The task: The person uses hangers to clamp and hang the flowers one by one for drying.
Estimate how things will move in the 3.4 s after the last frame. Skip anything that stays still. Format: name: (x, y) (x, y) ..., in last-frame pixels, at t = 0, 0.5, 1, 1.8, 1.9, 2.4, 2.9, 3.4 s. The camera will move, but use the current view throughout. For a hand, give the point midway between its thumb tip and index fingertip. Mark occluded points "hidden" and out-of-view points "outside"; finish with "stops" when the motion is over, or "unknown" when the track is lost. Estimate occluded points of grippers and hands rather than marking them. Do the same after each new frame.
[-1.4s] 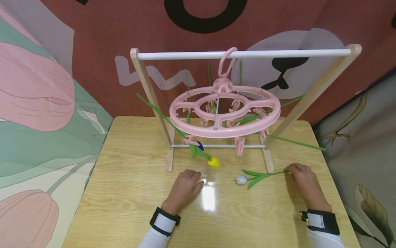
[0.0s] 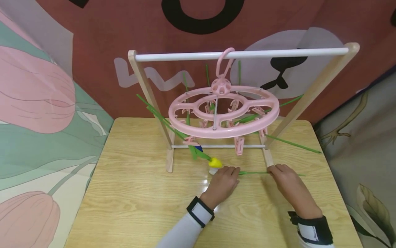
pale blue tulip: (243, 173) (240, 173) (234, 176) (220, 163) (220, 163) (221, 160) stops
left hand: (240, 174) (234, 172) (232, 174) (233, 173) (234, 172) (232, 165) (231, 160) (230, 159)
right hand: (271, 173) (267, 172) (309, 184) (242, 136) (240, 135) (234, 141) (230, 144) (230, 144)

